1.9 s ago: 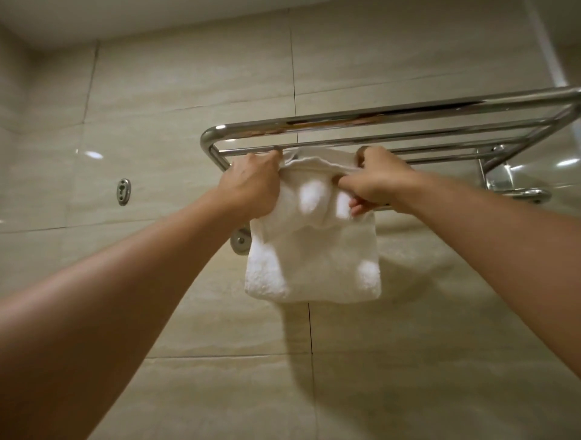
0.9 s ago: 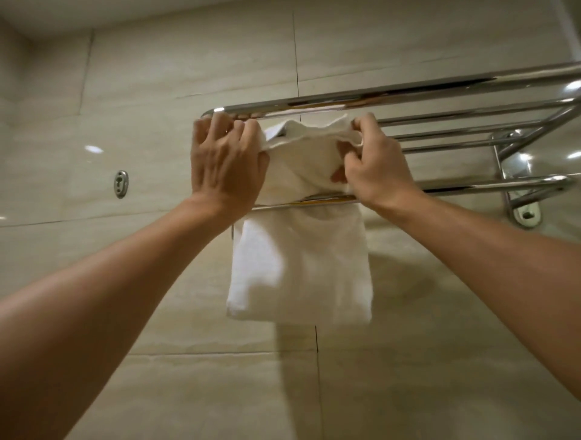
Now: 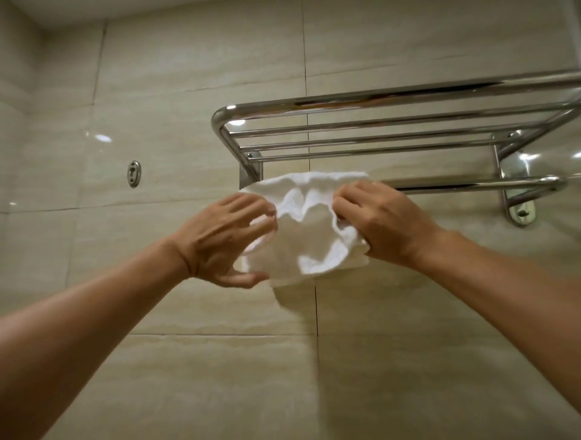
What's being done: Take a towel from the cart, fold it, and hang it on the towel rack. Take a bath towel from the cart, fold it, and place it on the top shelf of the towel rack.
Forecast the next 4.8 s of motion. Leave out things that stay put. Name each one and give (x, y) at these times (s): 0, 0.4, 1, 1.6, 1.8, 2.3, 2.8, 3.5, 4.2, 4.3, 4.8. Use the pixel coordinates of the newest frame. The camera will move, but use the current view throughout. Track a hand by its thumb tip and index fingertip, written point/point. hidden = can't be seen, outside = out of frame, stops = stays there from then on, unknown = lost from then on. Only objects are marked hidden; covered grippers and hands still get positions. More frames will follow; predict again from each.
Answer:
left hand: (270, 259)/(265, 225) (315, 224)/(294, 176) (289, 238)/(268, 193) (359, 208)/(340, 182) (408, 247)/(387, 239) (452, 414)/(413, 354) unknown
right hand: (355, 221)/(342, 218) (373, 216)/(365, 222) (311, 233)/(329, 186) (396, 173)/(402, 166) (425, 225)/(428, 216) (570, 411)/(539, 334) unknown

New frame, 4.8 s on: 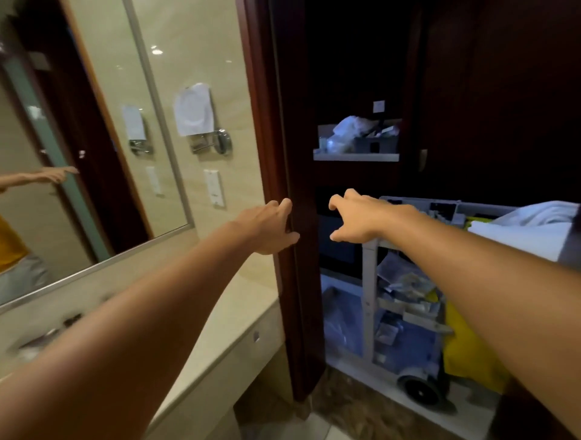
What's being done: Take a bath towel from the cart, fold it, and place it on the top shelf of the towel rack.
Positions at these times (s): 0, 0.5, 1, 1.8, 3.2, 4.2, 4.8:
white towel with red flower logo: (537, 215) (537, 215) (537, 215) (537, 215) (498, 187) (452, 176) (462, 172)
left hand: (299, 233)/(286, 212) (376, 197)/(371, 181) (424, 187)/(426, 177) (501, 197)/(507, 190) (521, 160)/(523, 163) (467, 134)/(466, 135) (443, 125)/(443, 127)
right hand: (335, 234)/(332, 203) (401, 202)/(402, 184) (444, 190)/(447, 183) (533, 209)/(535, 207) (514, 155)/(519, 163) (501, 132)/(501, 144) (525, 121)/(524, 137)

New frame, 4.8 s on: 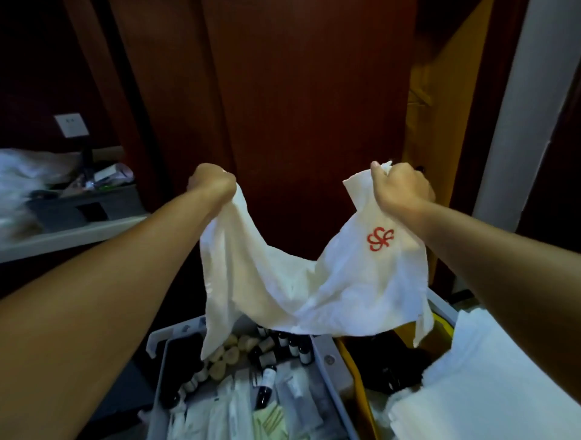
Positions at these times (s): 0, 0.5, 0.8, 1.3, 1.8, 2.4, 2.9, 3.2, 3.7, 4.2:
white towel with red flower logo: (313, 286) (322, 287) (322, 292) (317, 294) (309, 298) (308, 297) (316, 276) (315, 277) (323, 274) (342, 252)
left hand: (222, 176)/(220, 178) (283, 212)/(297, 208) (312, 220)/(311, 203) (321, 209)/(321, 215) (309, 209)/(318, 211) (317, 206)/(305, 201) (307, 242)/(299, 231) (290, 239)/(276, 232) (283, 239)/(294, 233) (291, 279)/(278, 279)
right hand: (380, 161)/(386, 191) (334, 190)/(326, 207) (326, 210)/(315, 207) (339, 225)/(333, 223) (311, 212)/(315, 209) (313, 208)/(316, 211) (357, 174)/(351, 178) (361, 182)/(356, 185) (361, 170)/(355, 172) (361, 134)/(350, 135)

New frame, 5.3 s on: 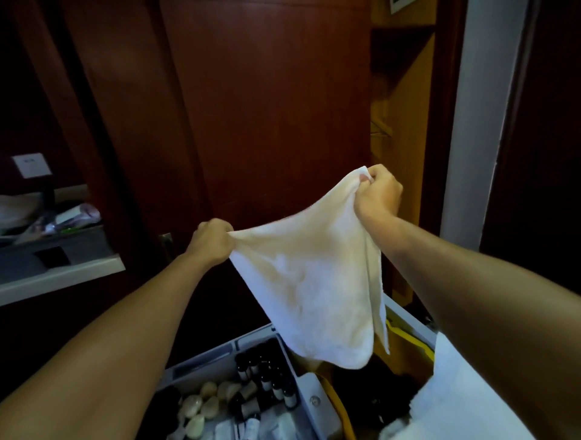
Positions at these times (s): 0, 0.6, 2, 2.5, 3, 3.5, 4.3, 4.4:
white towel with red flower logo: (318, 277) (297, 254) (269, 253) (248, 242) (275, 263) (264, 260) (264, 254) (260, 252)
left hand: (217, 241)/(229, 247) (205, 189)/(201, 198) (161, 186)/(160, 194) (162, 171)/(159, 160) (182, 214)/(176, 210) (154, 224)/(156, 219) (172, 188)/(171, 197) (172, 180)/(173, 193)
right hand: (372, 172)/(365, 179) (370, 163)/(363, 172) (336, 143)/(331, 155) (335, 141)/(333, 146) (334, 151)/(329, 157) (321, 153)/(317, 158) (341, 152)/(340, 159) (342, 154)/(343, 161)

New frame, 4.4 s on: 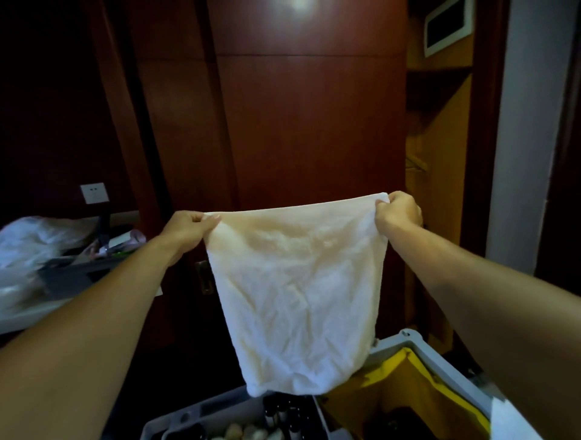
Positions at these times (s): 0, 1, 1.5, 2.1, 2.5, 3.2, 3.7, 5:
white towel with red flower logo: (298, 290) (295, 336) (297, 313) (300, 335) (311, 315) (297, 310) (264, 327) (344, 304)
left hand: (219, 216)/(219, 228) (289, 215)/(282, 232) (263, 233)/(262, 204) (259, 254)/(253, 243) (272, 257)/(266, 238) (272, 225)/(255, 228) (236, 202)/(238, 185) (308, 216)/(311, 204)
right hand: (383, 197)/(384, 202) (290, 215)/(290, 229) (299, 211)/(300, 215) (318, 227)/(319, 231) (324, 213)/(321, 216) (334, 214)/(339, 223) (295, 217)/(295, 223) (360, 217)/(351, 211)

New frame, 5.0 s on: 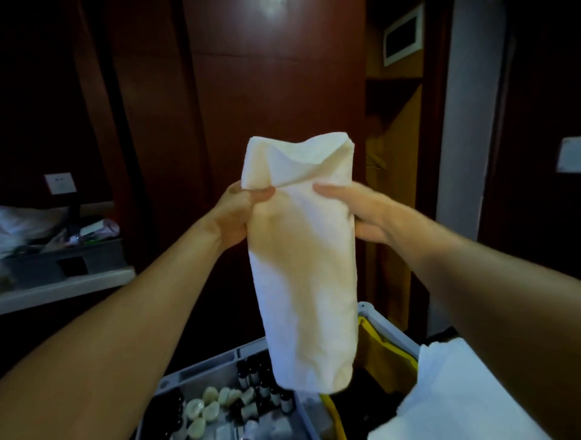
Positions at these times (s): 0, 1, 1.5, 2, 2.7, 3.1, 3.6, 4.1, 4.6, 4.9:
left hand: (273, 193)/(276, 185) outside unknown

